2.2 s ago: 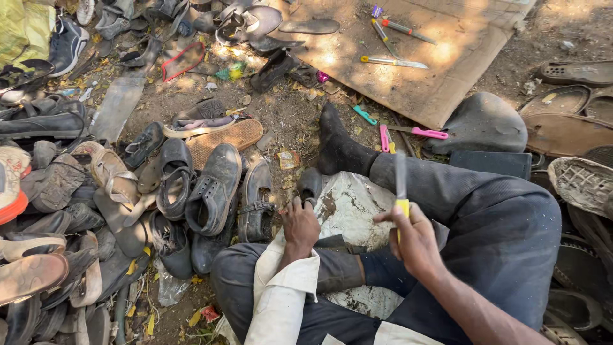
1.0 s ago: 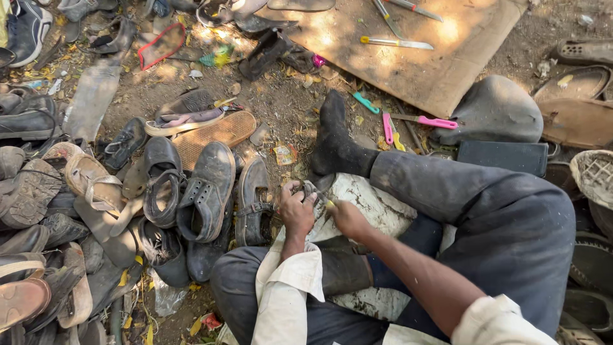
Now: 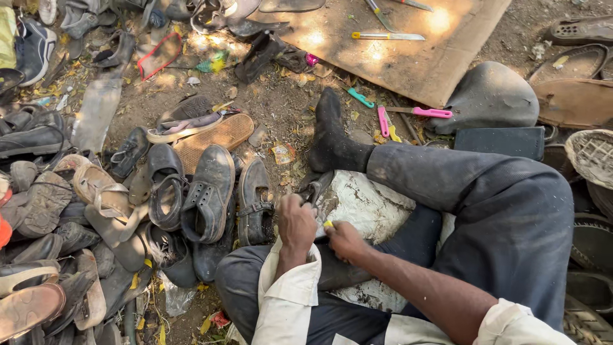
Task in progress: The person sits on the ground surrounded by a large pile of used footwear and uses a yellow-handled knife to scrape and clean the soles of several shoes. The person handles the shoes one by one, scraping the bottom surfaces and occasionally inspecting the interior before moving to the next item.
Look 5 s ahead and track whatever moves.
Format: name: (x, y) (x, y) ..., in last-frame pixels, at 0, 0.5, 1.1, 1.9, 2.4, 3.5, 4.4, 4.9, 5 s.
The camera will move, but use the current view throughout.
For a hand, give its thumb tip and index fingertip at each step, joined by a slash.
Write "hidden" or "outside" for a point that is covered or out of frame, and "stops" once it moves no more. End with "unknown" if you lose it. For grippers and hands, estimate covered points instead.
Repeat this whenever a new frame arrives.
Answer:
yellow-handled knife: (327, 223) (323, 220) (325, 239) (376, 239) (367, 227) (343, 216) (340, 213) (339, 199) (335, 201)
black strap shoe: (313, 195) (319, 197) (314, 203) (332, 204) (330, 186) (331, 186) (332, 185) (320, 188) (316, 192)
left hand: (316, 208)/(307, 209) (319, 206)/(314, 203) (310, 208)/(311, 206) (331, 222)/(329, 221) (339, 190)/(330, 195) (332, 184)/(331, 182) (323, 189)/(328, 189) (330, 194)/(324, 195) (329, 195)/(320, 195)
right hand: (325, 227)/(327, 239) (318, 226)/(324, 239) (323, 250)/(327, 264) (373, 249)/(372, 260) (371, 228)/(370, 232) (343, 224)/(347, 226) (337, 217)/(338, 220) (337, 206)/(341, 213) (332, 203)/(337, 209)

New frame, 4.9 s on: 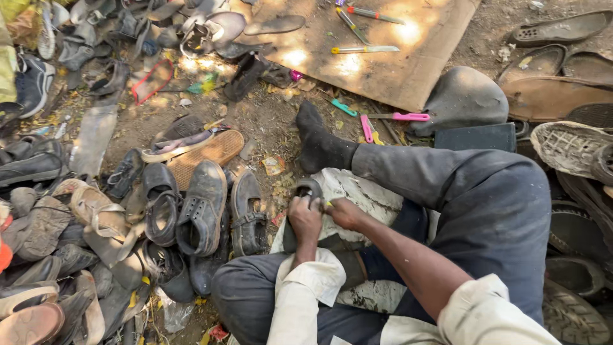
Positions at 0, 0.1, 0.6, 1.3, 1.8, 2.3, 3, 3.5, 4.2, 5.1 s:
yellow-handled knife: (327, 204) (323, 206) (313, 213) (322, 246) (327, 228) (341, 246) (329, 234) (307, 206) (329, 226) (356, 207)
black strap shoe: (306, 195) (303, 199) (294, 199) (278, 221) (297, 201) (309, 207) (311, 204) (294, 207) (297, 216) (292, 242)
left hand: (317, 200)/(311, 201) (316, 201)/(308, 201) (301, 198)/(302, 203) (280, 207)/(270, 218) (312, 218)/(307, 213) (325, 209)/(319, 207) (309, 207)/(304, 202) (307, 214)/(301, 222) (297, 223)/(293, 232) (293, 224)/(281, 224)
right hand: (325, 211)/(329, 218) (320, 209)/(326, 215) (317, 228)/(321, 229) (326, 252)/(332, 263) (326, 231)/(331, 243) (340, 251)/(346, 266) (325, 241)/(330, 252) (316, 212)/(312, 207) (342, 241)/(328, 227) (360, 213)/(354, 199)

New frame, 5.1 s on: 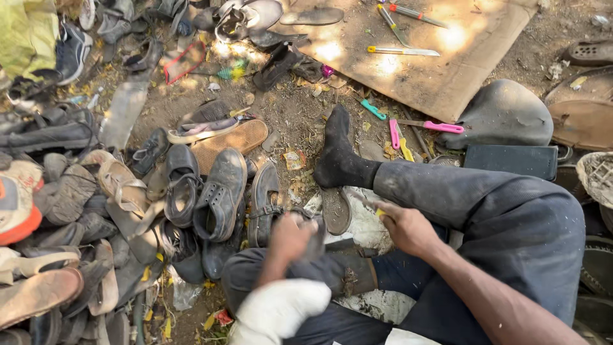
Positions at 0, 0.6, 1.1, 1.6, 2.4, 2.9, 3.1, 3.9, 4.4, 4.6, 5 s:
yellow-handled knife: (375, 210) (321, 284) (319, 70) (352, 193) (444, 211) (363, 244) (330, 209) (328, 227) (323, 232) (317, 231) (325, 247)
black strap shoe: (265, 202) (265, 202) (260, 194) (256, 192) (298, 196) (303, 209) (300, 214) (308, 201) (307, 202) (309, 198) (312, 206)
left hand: (310, 218)/(298, 216) (268, 200)/(273, 202) (278, 207)/(265, 203) (260, 206)/(252, 198) (302, 211)/(287, 214) (313, 211)/(305, 218) (312, 213)/(306, 218) (312, 206)/(303, 215) (310, 207)/(302, 215) (307, 201)/(299, 211) (313, 224)/(302, 228)
right hand: (379, 217)/(374, 202) (337, 286)/(331, 274) (309, 94)/(324, 90) (346, 216)/(347, 218) (432, 226)/(414, 237) (368, 251)/(370, 242) (335, 220)/(342, 218) (328, 228)/(336, 241) (322, 238)/(331, 247) (318, 243)/(321, 248) (328, 252)/(336, 263)

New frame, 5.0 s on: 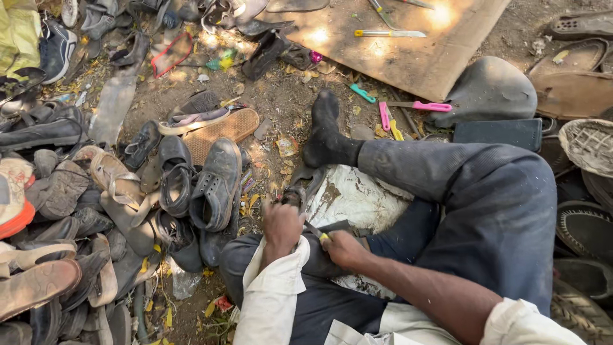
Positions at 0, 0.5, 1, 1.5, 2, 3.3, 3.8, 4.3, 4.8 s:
yellow-handled knife: (320, 235) (345, 210) (359, 249) (346, 233) (334, 215) (338, 224) (324, 234) (332, 217) (340, 210)
black strap shoe: (302, 192) (328, 189) (338, 191) (337, 189) (342, 182) (320, 191) (308, 186) (315, 180) (326, 186)
left hand: (306, 213)/(296, 218) (342, 196)/(334, 203) (344, 189)/(346, 195) (335, 178)/(342, 177) (338, 182)/(341, 178) (320, 183)/(315, 185) (304, 178)/(304, 181) (311, 204)/(303, 200) (328, 207)/(323, 206)
right hand: (323, 239)/(331, 250) (353, 238)/(357, 241) (358, 257)/(364, 260) (342, 245)/(342, 243) (324, 218)/(321, 224) (338, 228)/(344, 231) (330, 255)/(335, 253) (332, 220)/(339, 231) (339, 209)/(343, 222)

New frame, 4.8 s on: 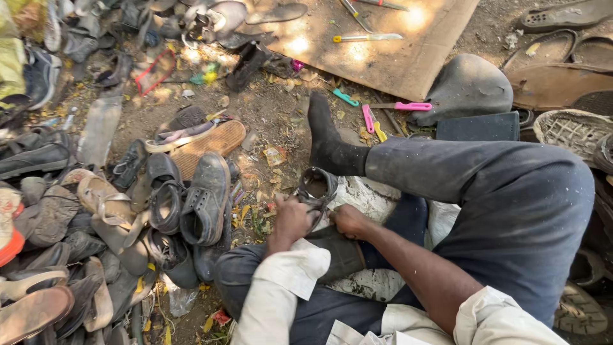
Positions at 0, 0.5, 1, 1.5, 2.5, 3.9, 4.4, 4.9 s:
yellow-handled knife: (331, 215) (333, 249) (320, 245) (318, 198) (324, 230) (358, 215) (324, 202) (358, 193)
black strap shoe: (315, 192) (316, 187) (309, 193) (297, 205) (292, 210) (309, 77) (314, 43) (314, 43)
left hand: (318, 212)/(313, 212) (326, 202)/(324, 204) (304, 197)/(310, 196) (297, 212)/(278, 212) (297, 218)/(288, 218) (152, 79)/(160, 75) (295, 212)/(291, 222) (225, 217)/(209, 223)
right hand: (330, 213)/(334, 226) (332, 253)/(337, 269) (316, 249)/(312, 265) (320, 207)/(321, 203) (328, 237)/(325, 229) (351, 217)/(358, 210) (318, 223)/(319, 222) (399, 177)/(392, 178)

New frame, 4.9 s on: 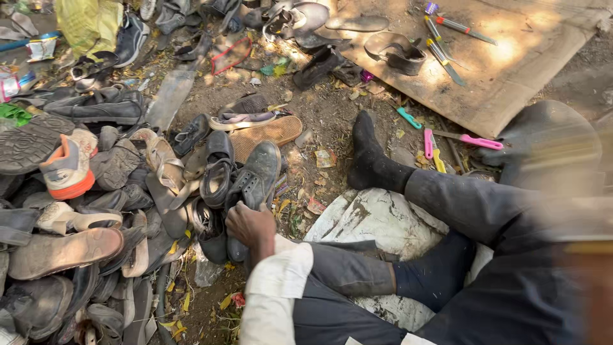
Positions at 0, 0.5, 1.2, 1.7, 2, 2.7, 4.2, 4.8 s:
yellow-handled knife: (399, 209) (454, 206) (398, 238) (334, 209) (355, 238) (350, 228) hidden (371, 232)
dusty gray lace-up shoe: (255, 180) (326, 191) (329, 192) (331, 193) (327, 198) (337, 199) (374, 197) (356, 205)
left hand: (262, 203)/(247, 205) (324, 218)/(311, 216) (338, 216)/(329, 210) (328, 217)/(329, 220) (330, 219)/(329, 222) (348, 219)/(341, 217) (376, 189)/(380, 187) (360, 222)/(358, 221)
right hand: (446, 202)/(438, 202) (454, 215)/(432, 227) (402, 249)/(404, 246) (345, 221)/(349, 219) (365, 242)/(371, 245) (352, 231)/(359, 243) (349, 237)/(348, 242) (365, 234)/(368, 241)

